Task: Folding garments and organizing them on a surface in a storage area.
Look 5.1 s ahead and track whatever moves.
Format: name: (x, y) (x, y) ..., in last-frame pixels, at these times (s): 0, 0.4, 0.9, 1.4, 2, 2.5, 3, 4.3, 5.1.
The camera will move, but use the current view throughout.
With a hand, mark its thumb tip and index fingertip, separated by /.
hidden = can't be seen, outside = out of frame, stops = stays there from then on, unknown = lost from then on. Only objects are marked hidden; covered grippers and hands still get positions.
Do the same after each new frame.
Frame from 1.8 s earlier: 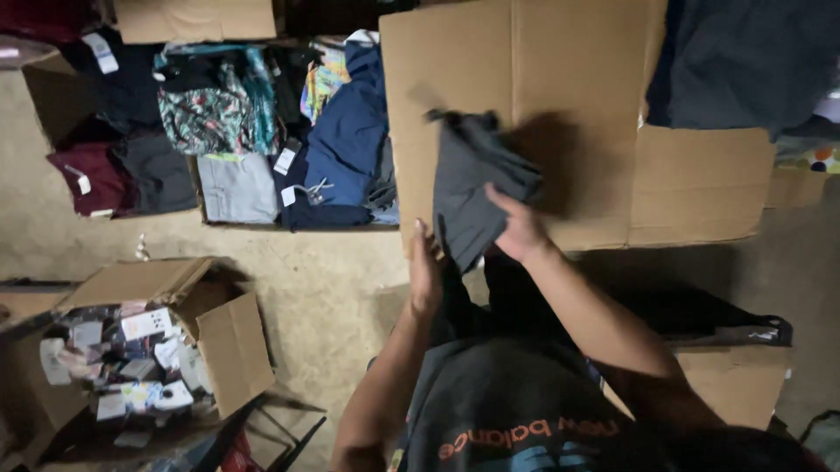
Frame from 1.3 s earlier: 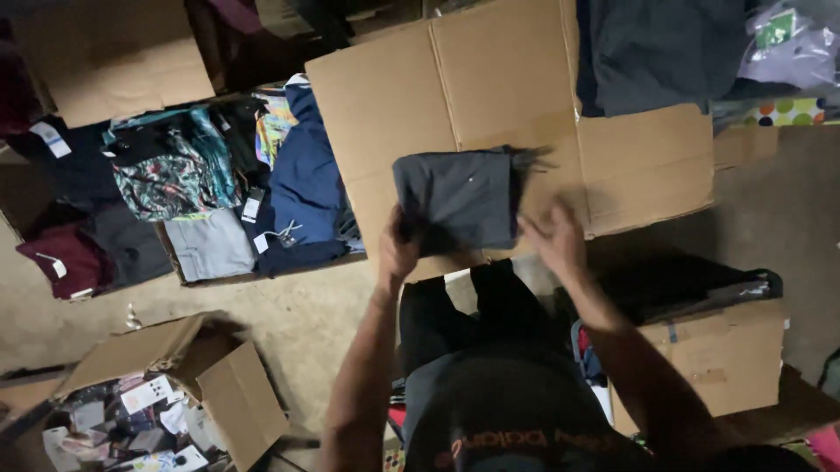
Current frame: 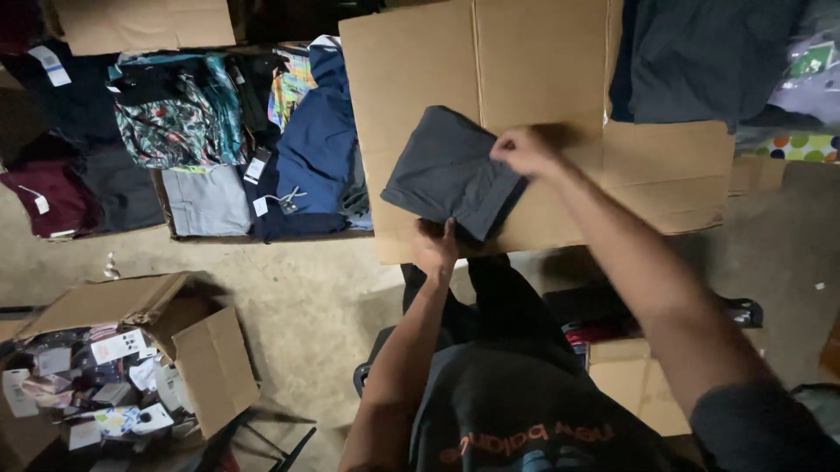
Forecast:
dark gray drawstring shorts: (454, 173) (456, 173) (446, 178) (621, 138) outside (697, 19) stops
navy blue drawstring shorts: (316, 144) (316, 144) (316, 144) (316, 144) (316, 144) (316, 144) (316, 144) (197, 230) (565, 271)
left hand: (451, 220)/(433, 225) (448, 220)/(428, 222) (463, 211)/(437, 220) (614, 164)/(596, 127) (662, 54)/outside (631, 88)/(596, 24) (354, 194)/(319, 180) (292, 255)/(263, 232) (437, 281)/(387, 209)
right hand: (491, 157)/(494, 154) (575, 75)/(612, 20) (485, 187)/(500, 173) (731, 118)/(748, 106) (758, 37)/outside (690, 72)/(755, 39) (381, 194)/(380, 168) (366, 217)/(354, 176) (687, 260)/(676, 221)

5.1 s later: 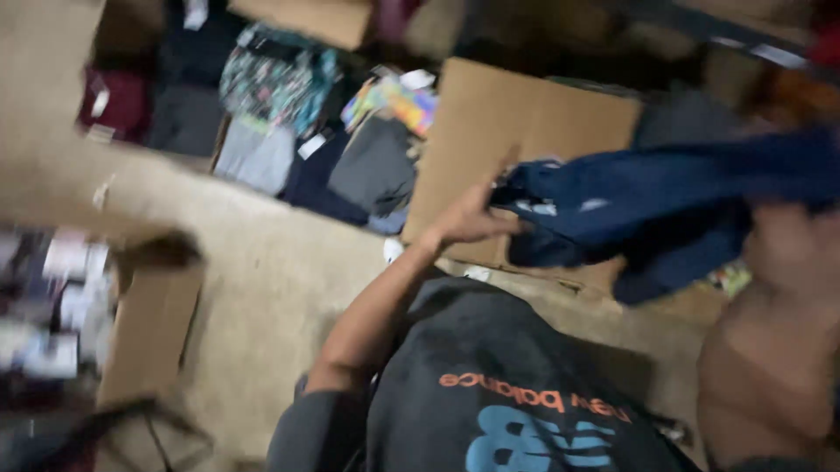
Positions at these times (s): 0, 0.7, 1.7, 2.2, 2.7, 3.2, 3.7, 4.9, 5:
navy blue drawstring shorts: (656, 207) (685, 146) (666, 220) (720, 134) (737, 176) (602, 187) (615, 173) (567, 201) (577, 195)
left hand: (521, 229)/(517, 151) (524, 66)/(526, 59) (511, 45)/(512, 32) (712, 178)/(763, 142) (768, 153)/(819, 62) (765, 153)/(786, 106) (511, 127)/(516, 87) (496, 195)/(476, 179) (511, 203)/(496, 186)
right hand: (755, 191)/(755, 159) outside outside (692, 171)/(730, 146) (774, 151)/(809, 105) (599, 228)/(606, 204) (710, 218)/(723, 184) (595, 237)/(607, 229) (572, 218)/(582, 203)

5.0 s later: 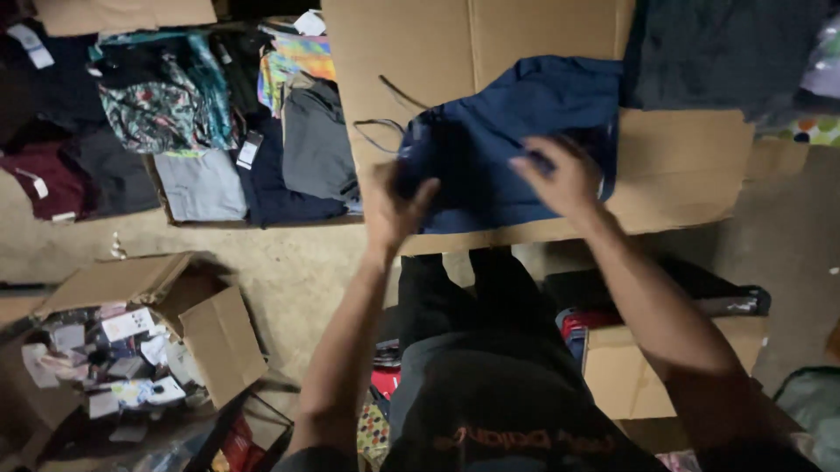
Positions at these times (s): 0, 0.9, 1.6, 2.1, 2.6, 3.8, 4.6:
navy blue drawstring shorts: (509, 147) (509, 158) (509, 166) (511, 161) (505, 168) (494, 173) (448, 178)
left hand: (431, 185)/(407, 165) (400, 191)/(398, 156) (389, 179)/(395, 165) (344, 175)/(352, 197) (402, 195)/(384, 179) (541, 181)/(539, 135) (446, 233)/(441, 225)
right hand: (518, 165)/(527, 138) (472, 152)/(456, 137) (430, 214)/(414, 174) (462, 214)/(463, 191) (514, 222)/(533, 172) (600, 147)/(624, 133) (436, 122)/(450, 105)

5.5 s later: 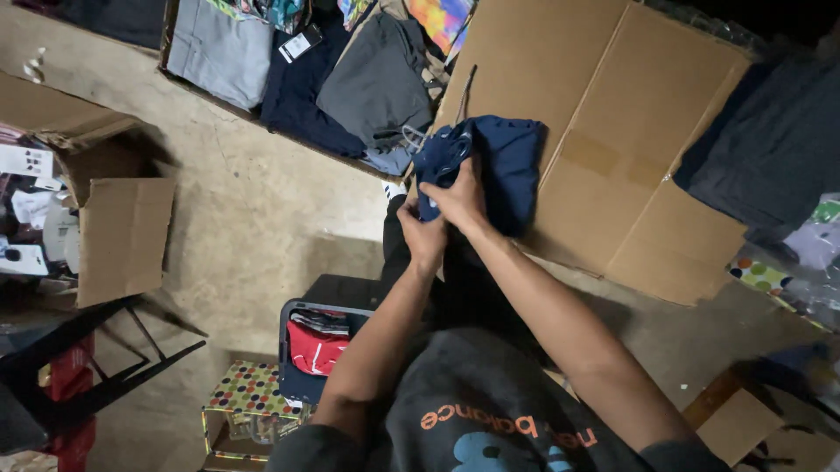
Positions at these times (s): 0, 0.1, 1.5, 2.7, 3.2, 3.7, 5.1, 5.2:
navy blue drawstring shorts: (486, 170) (486, 174) (554, 199) (224, 45) stops
dark gray shorts with white tags: (375, 81) (375, 81) (375, 81) (375, 81) (407, 86) (343, 93) (678, 349) (693, 340)
left hand: (450, 211)/(417, 203) (450, 213)/(423, 208) (527, 211)/(498, 155) (207, 125)/(181, 141) (319, 240)/(306, 233) (345, 212)/(328, 175) (506, 257)/(521, 223) (511, 253)/(522, 229)
right hand: (422, 190)/(457, 161) (425, 189)/(459, 162) (586, 193)/(587, 198) (348, 114)/(378, 99) (429, 135)/(447, 144) (346, 200)/(349, 174) (830, 316)/outside outside

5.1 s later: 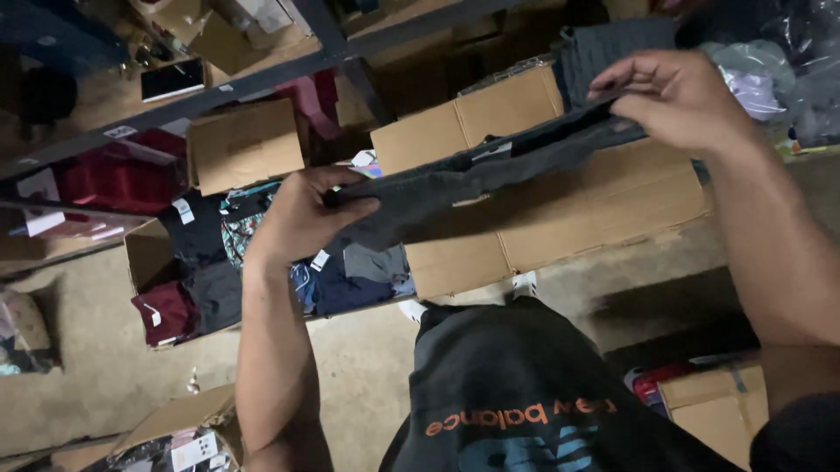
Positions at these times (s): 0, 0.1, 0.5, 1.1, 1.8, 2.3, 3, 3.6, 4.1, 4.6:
dark gray shorts with white tags: (472, 177) (475, 168) (491, 161) (491, 172) (499, 179) (510, 188) (512, 191) (496, 180) (461, 120) (457, 73)
left hand: (368, 206)/(368, 190) (371, 204)/(372, 193) (384, 164)/(387, 167) (373, 163)/(386, 173) (381, 160)/(394, 184) (400, 234)/(404, 230) (426, 244)/(400, 222) (378, 241)/(364, 226) (300, 124)/(276, 107) (259, 113)/(247, 89)
right hand: (620, 104)/(599, 84) (620, 97)/(603, 77) (615, 97)/(607, 62) (605, 121)/(596, 98) (608, 118)/(617, 116) (626, 163)/(618, 135) (660, 158)/(648, 128) (669, 98)/(650, 81) (645, 14)/outside unknown

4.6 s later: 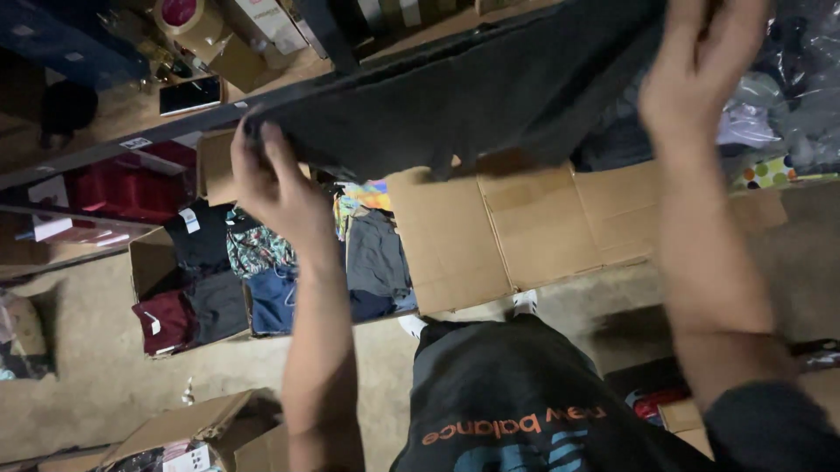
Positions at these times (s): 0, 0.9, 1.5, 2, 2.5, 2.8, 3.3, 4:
dark gray shorts with white tags: (459, 105) (481, 194) (446, 192) (411, 217) (526, 159) (510, 214) (509, 235) (515, 243)
left hand: (273, 141)/(262, 119) (487, 187)/(455, 159) (481, 170)/(452, 138) (401, 171)/(359, 183) (398, 227)/(403, 207) (424, 286)/(426, 271) (433, 282)/(431, 266) (530, 203)/(545, 180)

